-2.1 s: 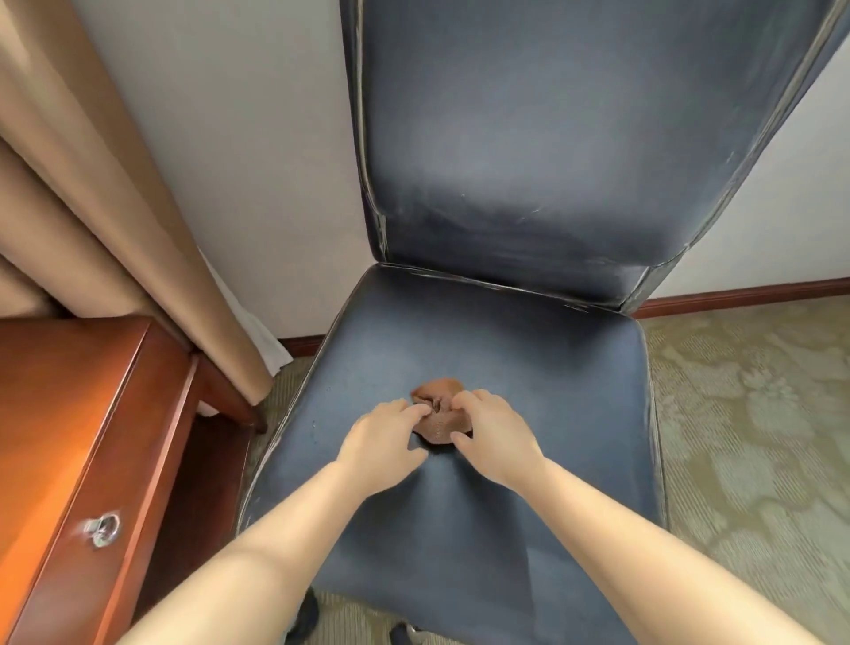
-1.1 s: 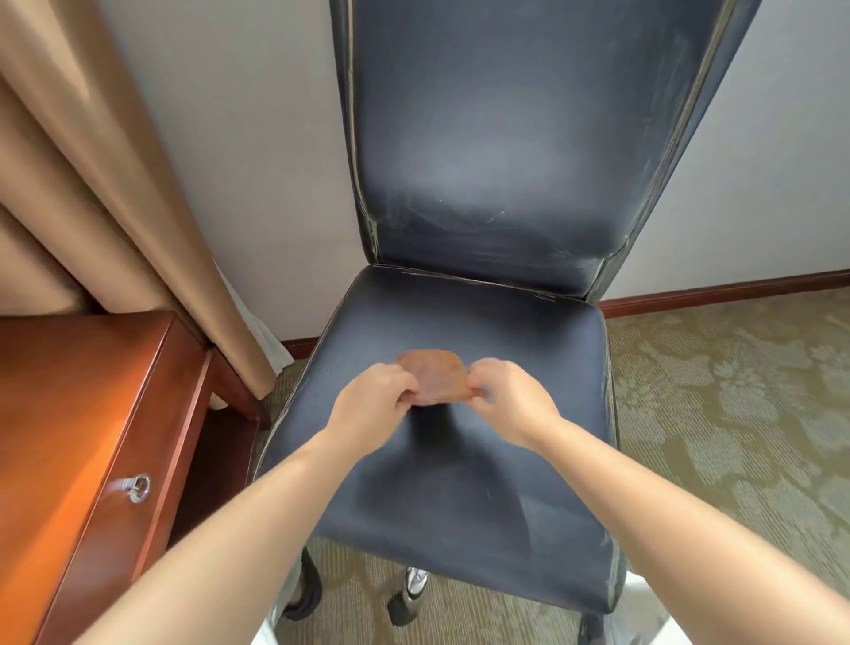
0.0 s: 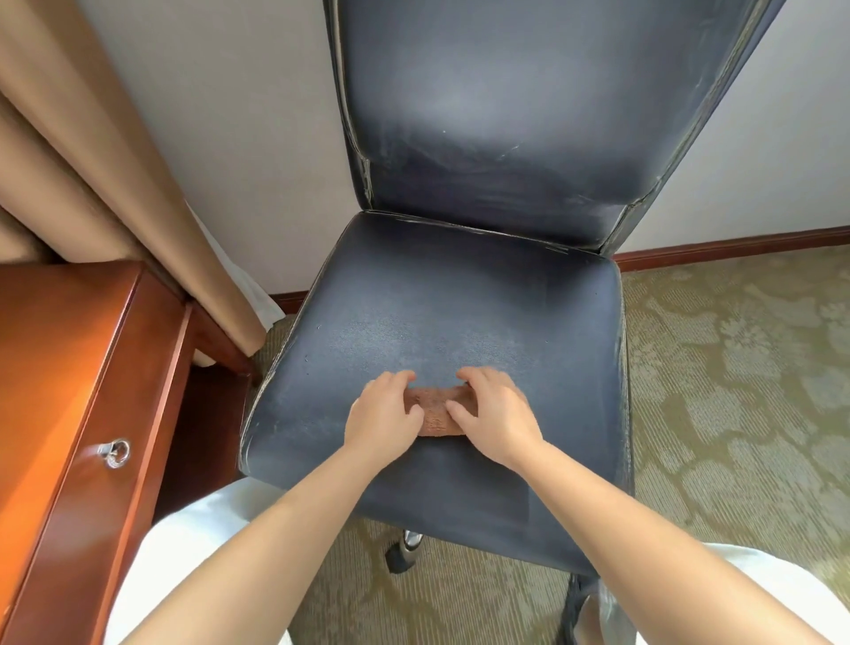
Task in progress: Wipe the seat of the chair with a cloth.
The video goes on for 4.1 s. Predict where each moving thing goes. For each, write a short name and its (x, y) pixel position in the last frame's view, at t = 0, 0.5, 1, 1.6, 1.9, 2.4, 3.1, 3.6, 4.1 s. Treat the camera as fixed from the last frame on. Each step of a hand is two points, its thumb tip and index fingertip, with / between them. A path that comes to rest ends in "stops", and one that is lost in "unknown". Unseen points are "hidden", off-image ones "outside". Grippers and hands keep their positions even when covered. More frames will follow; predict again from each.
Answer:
brown cloth: (438, 410) (444, 422) (529, 497) (621, 498) (643, 485) (630, 551) (601, 598) (633, 547) (590, 574)
left hand: (413, 399)/(411, 369) (417, 426)/(428, 409) (498, 473)/(503, 461) (563, 538)/(547, 440) (555, 536)/(543, 438) (554, 540)/(552, 439) (554, 539)/(555, 440) (552, 539)/(554, 442) (518, 552)/(536, 450)
right hand: (452, 397)/(459, 372) (459, 432)/(461, 412) (522, 501)/(530, 484) (626, 494)/(630, 492) (651, 486)/(655, 479) (630, 537)/(643, 537) (636, 570)/(633, 578) (644, 534)/(630, 525) (605, 544)/(592, 542)

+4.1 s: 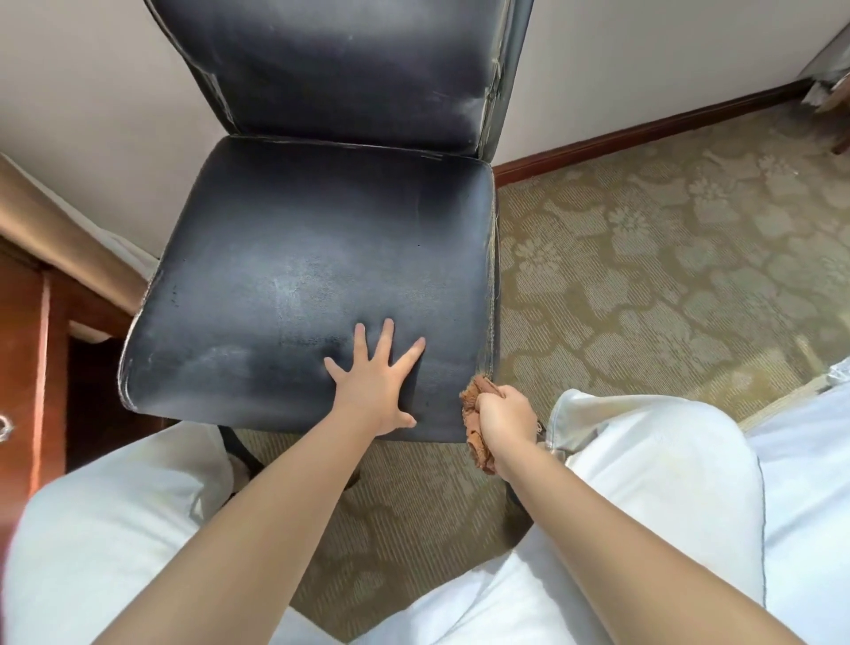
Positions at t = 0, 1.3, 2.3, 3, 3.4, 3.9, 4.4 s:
brown cloth: (474, 419) (324, 496) (281, 493) (340, 424) (315, 439) (304, 441) (274, 459)
black leather swivel chair: (343, 213) (344, 220) (364, 237) (353, 243) (356, 245) stops
left hand: (418, 420)/(421, 332) (271, 432)/(318, 364) (167, 425)/(235, 372) (295, 482)/(276, 384) (282, 492)/(265, 389) (220, 467)/(263, 389) (214, 460)/(265, 389)
right hand: (484, 393)/(475, 395) (315, 469)/(315, 467) (282, 469)/(268, 465) (334, 433)/(346, 416) (315, 446)/(316, 423) (303, 446)/(307, 425) (284, 475)/(278, 443)

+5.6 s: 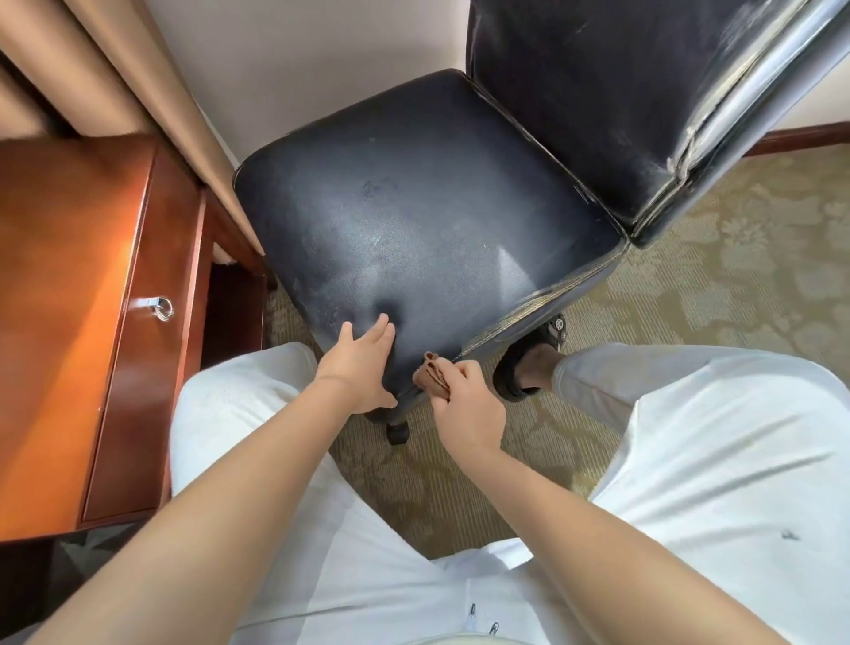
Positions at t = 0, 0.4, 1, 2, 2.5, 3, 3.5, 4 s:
brown cloth: (430, 376) (430, 383) (437, 379) (430, 377) (439, 368) (392, 406) (425, 372) (420, 374)
left hand: (398, 400)/(389, 319) (394, 404)/(390, 322) (395, 405)/(390, 322) (389, 402)/(387, 320) (387, 402)/(384, 321) (344, 373)/(383, 319) (347, 378)/(381, 317) (351, 363)/(384, 317)
right hand: (432, 392)/(433, 359) (433, 408)/(433, 374) (439, 387)/(441, 361) (436, 382)/(439, 358) (450, 373)/(446, 345) (409, 419)/(398, 393) (424, 392)/(425, 362) (421, 397)/(421, 364)

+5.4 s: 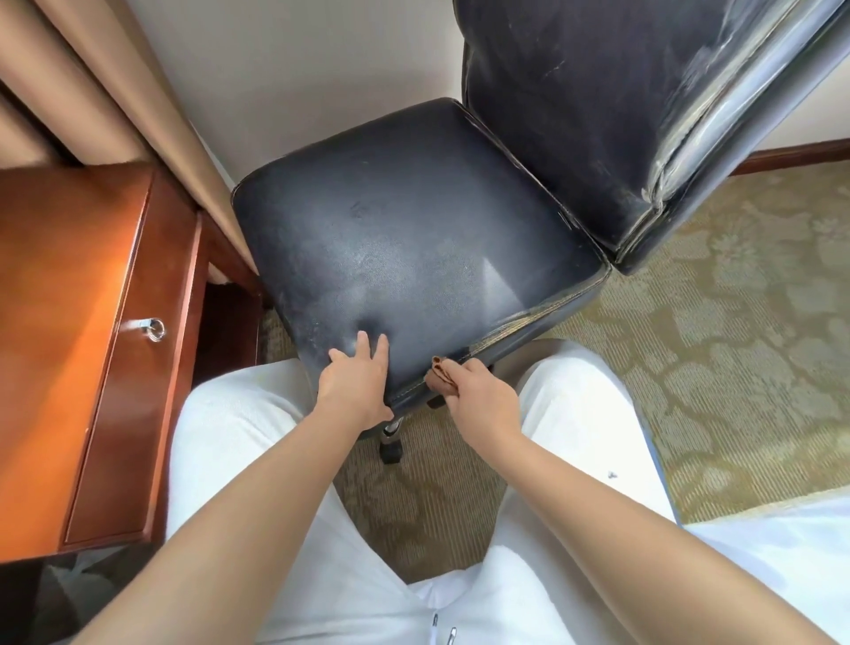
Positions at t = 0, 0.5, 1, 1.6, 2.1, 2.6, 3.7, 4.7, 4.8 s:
brown cloth: (440, 376) (456, 367) (455, 365) (445, 362) (449, 362) (440, 365) (414, 376) stops
left hand: (392, 411)/(381, 328) (393, 407)/(406, 335) (390, 405)/(406, 333) (389, 405)/(401, 332) (387, 407)/(400, 332) (325, 387)/(381, 335) (341, 429)/(377, 340) (364, 428)/(383, 343) (362, 421)/(381, 339)
right hand: (448, 383)/(442, 355) (462, 376)/(455, 349) (462, 373)/(456, 348) (456, 371)/(453, 341) (456, 371)/(451, 340) (450, 372)/(445, 341) (423, 378)/(422, 364) (434, 379)/(429, 368) (431, 380)/(428, 369)

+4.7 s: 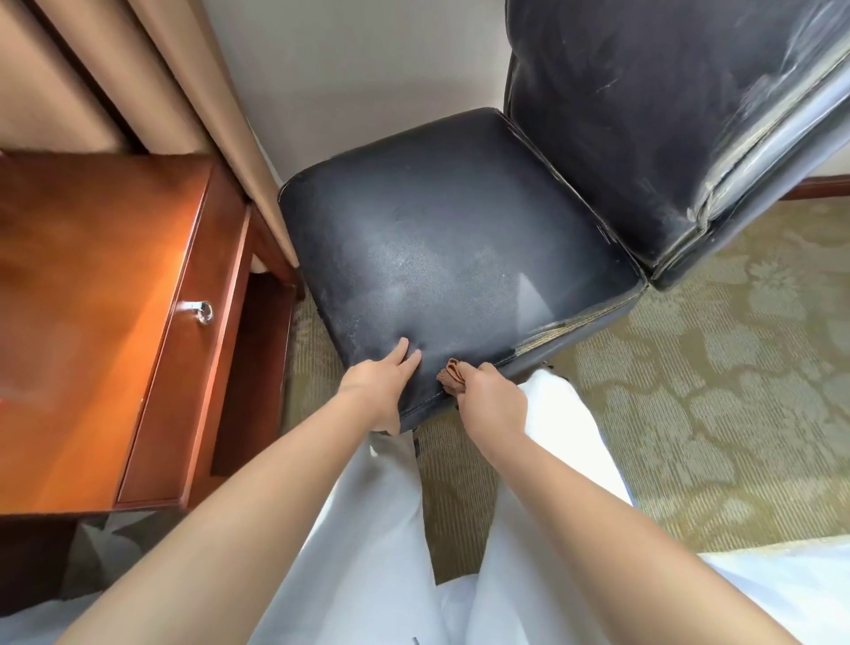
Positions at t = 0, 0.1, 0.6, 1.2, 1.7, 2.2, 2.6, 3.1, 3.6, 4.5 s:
brown cloth: (452, 378) (449, 377) (432, 376) (425, 386) (437, 379) (437, 375) (436, 374) (423, 384) (453, 368) (473, 367)
left hand: (393, 423)/(416, 342) (391, 416)/(415, 339) (370, 415)/(398, 337) (377, 420)/(396, 339) (369, 421)/(396, 337) (375, 415)/(395, 337) (387, 415)/(397, 336) (385, 404)/(399, 329) (403, 409)/(417, 338) (439, 379)/(449, 323)
right hand: (464, 382)/(460, 371) (461, 382)/(458, 371) (444, 381)/(440, 366) (431, 399)/(426, 368) (448, 391)/(441, 358) (446, 389)/(436, 353) (445, 387)/(435, 354) (431, 394)/(421, 369) (457, 384)/(448, 349) (481, 377)/(472, 347)

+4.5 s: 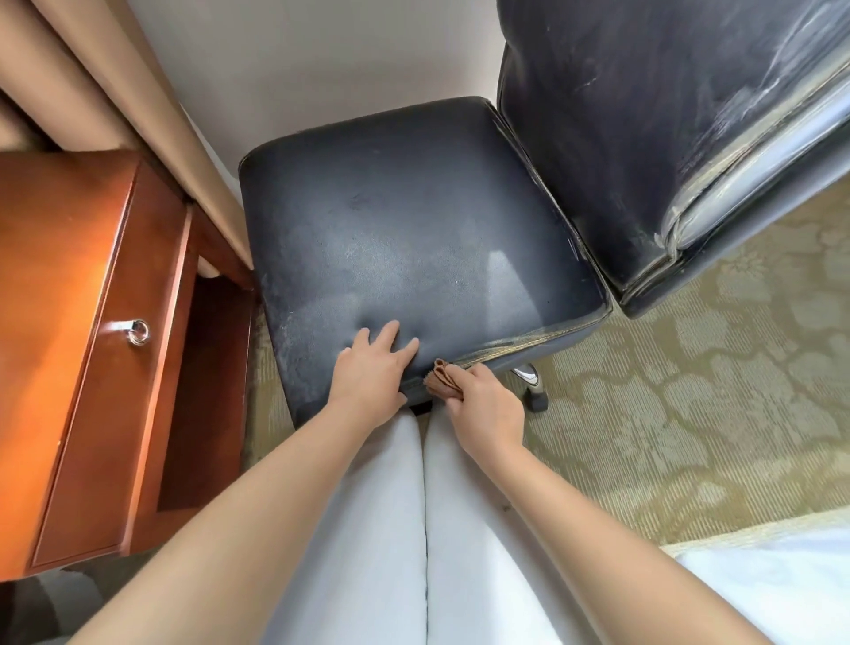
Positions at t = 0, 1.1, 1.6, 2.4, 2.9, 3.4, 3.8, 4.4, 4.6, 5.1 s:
brown cloth: (442, 380) (461, 375) (457, 374) (436, 376) (429, 376) (413, 385) (451, 375) (472, 367) (464, 372) (469, 361)
right hand: (451, 391)/(440, 358) (467, 387)/(461, 354) (466, 388)/(459, 361) (445, 385)/(440, 352) (440, 389)/(435, 359) (419, 398)/(412, 366) (451, 378)/(448, 360) (478, 378)/(475, 352) (468, 383)/(464, 348) (477, 376)/(469, 343)

